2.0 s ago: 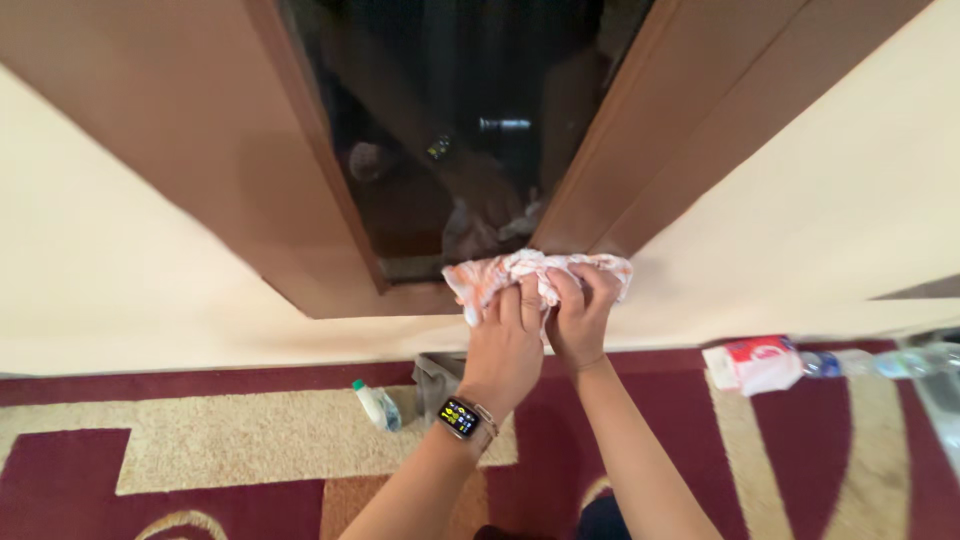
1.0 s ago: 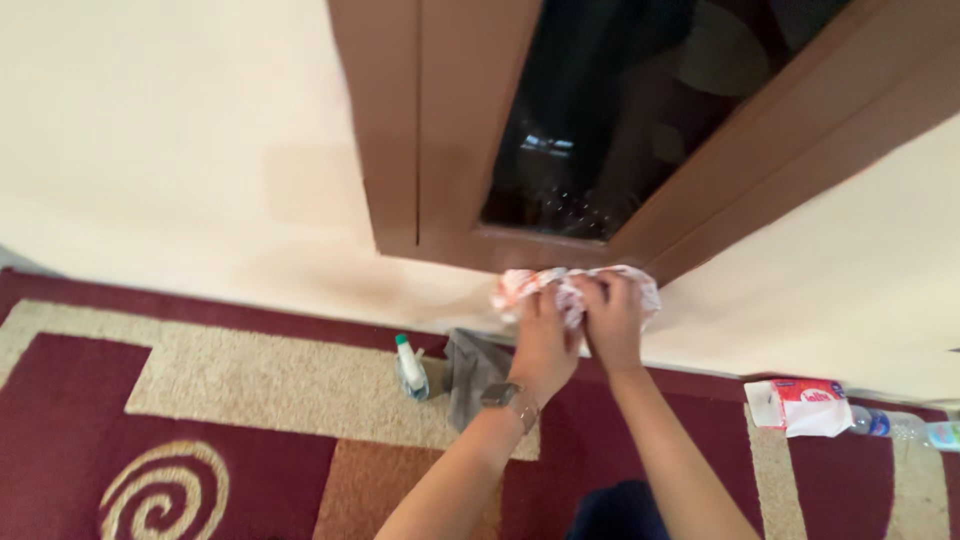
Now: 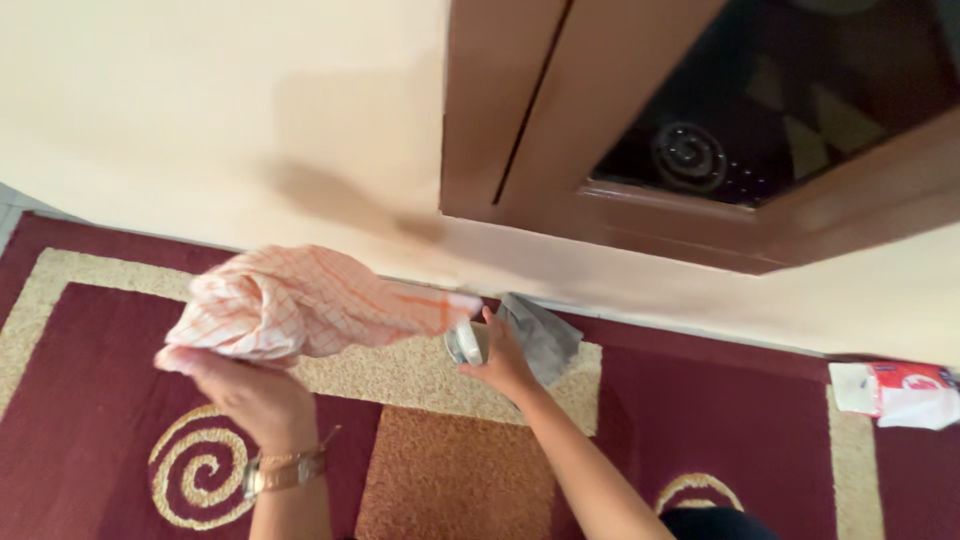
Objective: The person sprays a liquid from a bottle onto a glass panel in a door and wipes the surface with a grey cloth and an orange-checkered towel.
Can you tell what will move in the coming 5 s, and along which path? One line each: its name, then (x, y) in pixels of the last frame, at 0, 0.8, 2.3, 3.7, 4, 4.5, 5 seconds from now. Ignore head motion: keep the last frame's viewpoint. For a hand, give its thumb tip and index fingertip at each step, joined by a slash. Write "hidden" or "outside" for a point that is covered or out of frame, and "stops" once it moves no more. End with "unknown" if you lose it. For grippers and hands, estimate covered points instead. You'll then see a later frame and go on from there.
orange-checkered towel: (307, 305) (427, 382) hidden hidden hidden hidden hidden
spray bottle with green nozzle: (466, 343) (599, 379) hidden hidden hidden hidden hidden
left hand: (178, 352)/(242, 323) (536, 378)/(539, 370) unknown
right hand: (459, 373)/(485, 311) (574, 369)/(577, 340) unknown

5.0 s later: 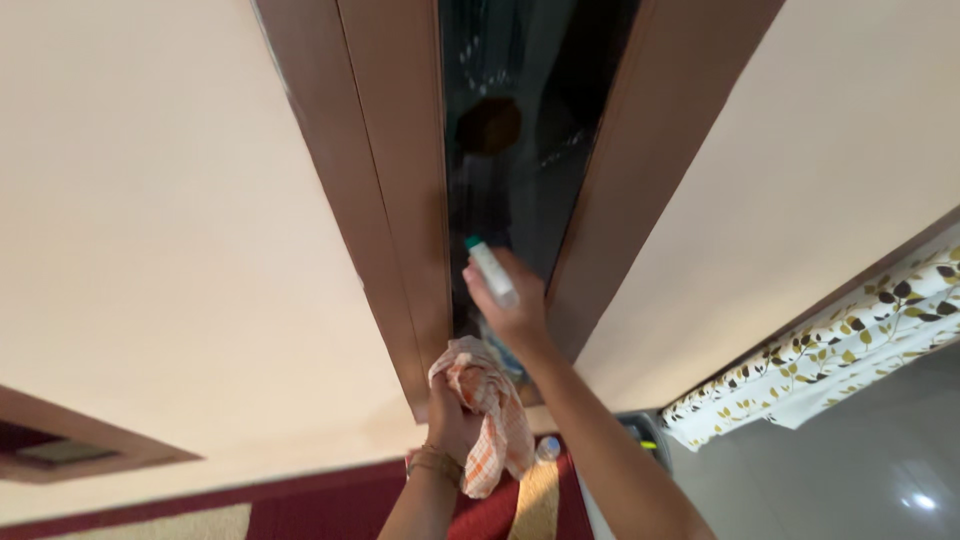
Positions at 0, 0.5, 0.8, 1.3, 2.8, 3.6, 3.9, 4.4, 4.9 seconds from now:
orange-checkered towel: (486, 408) (493, 489) (479, 507) (464, 505) (376, 497) (405, 483) (409, 496) stops
grey cloth: hidden hidden hidden hidden (349, 518) (375, 473) (374, 483) (368, 478) (481, 463)
spray bottle with green nozzle: (499, 315) (533, 410) (562, 451) (547, 480) (407, 489) hidden hidden (446, 463) (446, 463)
red and white tissue pack: (420, 470) (420, 470) (420, 470) (420, 470) (420, 470) (442, 478) (452, 481) (503, 501) (627, 460)
left hand: (446, 363)/(470, 350) (439, 467)/(455, 449) (442, 491)/(460, 472) (416, 502)/(433, 480) (366, 497)/(355, 499) (388, 485)/(382, 482) (385, 492)/(376, 492) (374, 498)/(372, 497) (449, 460)/(449, 454)
right hand: (479, 270)/(485, 263) (505, 387)/(509, 381) (545, 407)/(550, 402) (521, 445)/(529, 435) (405, 487)/(404, 473) (450, 498)/(439, 464) (468, 499)/(453, 462) (515, 520)/(504, 491) (622, 468)/(641, 458)

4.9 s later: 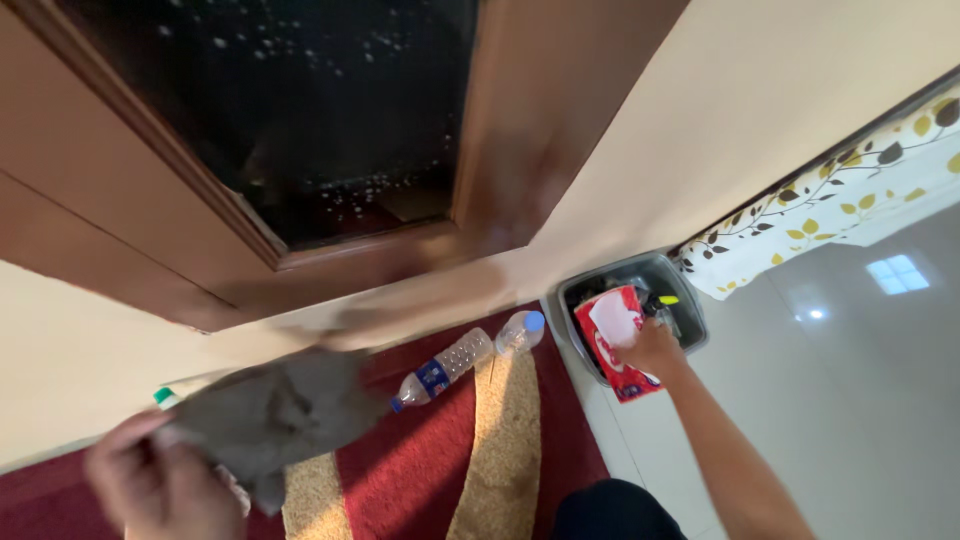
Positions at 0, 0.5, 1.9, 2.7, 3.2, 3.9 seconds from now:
grey cloth: (278, 413) (328, 383) (374, 387) (484, 342) (600, 250) hidden
water bottle with dark blue label: (444, 369) (444, 369) (516, 345) hidden hidden hidden
clear bottle with light blue cap: (519, 333) (515, 332) (578, 292) stops
left hand: (159, 427)/(150, 413) (293, 384)/(291, 375) (353, 388)/(354, 375) (417, 251)/(424, 237) (249, 175)/(450, 163) unknown
right hand: (608, 351)/(640, 332) (530, 340)/(536, 310) (511, 358)/(509, 341) (572, 308)/(566, 288) (713, 75)/(678, 55) unknown

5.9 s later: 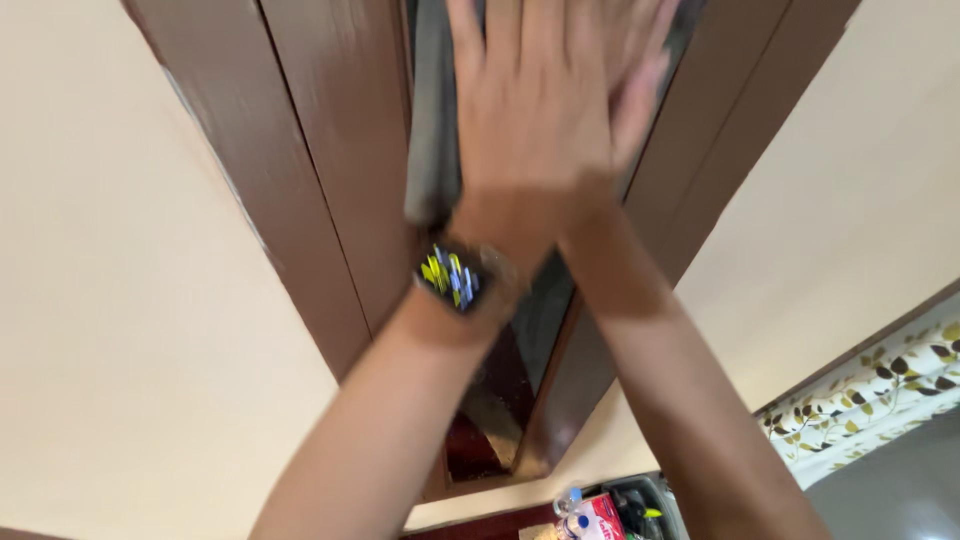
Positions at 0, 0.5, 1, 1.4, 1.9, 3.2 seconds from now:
grey cloth: (502, 105) (482, 183) (476, 77) (555, 370) (589, 253) (597, 487)
left hand: (646, 58)/outside (545, 185)/(472, 84) (568, 30)/outside (584, 392)/(544, 334) unknown
right hand: (491, 97)/(531, 27) (466, 167)/(495, 77) (480, 95)/outside (540, 365)/(552, 326) (568, 309)/(593, 261) (590, 508)/(595, 468)

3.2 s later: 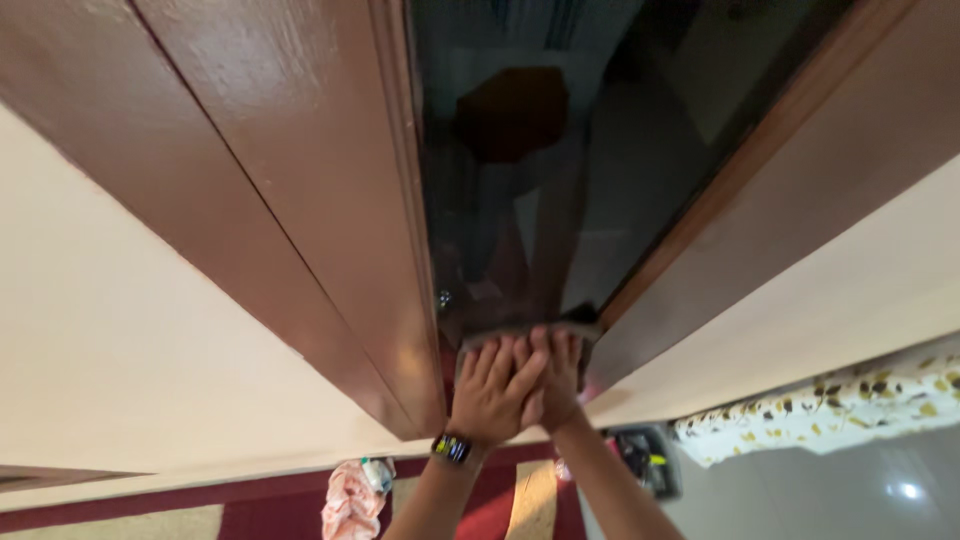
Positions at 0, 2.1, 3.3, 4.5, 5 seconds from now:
grey cloth: (522, 353) (546, 204) (481, 321) (501, 345) (485, 377)
left hand: (541, 387)/(540, 350) (567, 210)/(544, 193) (488, 354)/(491, 318) (484, 443)/(487, 407) (438, 370)/(444, 329)
right hand: (511, 371)/(522, 334) (530, 188)/(553, 140) (456, 312)/(473, 286) (515, 339)/(519, 334) (476, 383)/(466, 371)

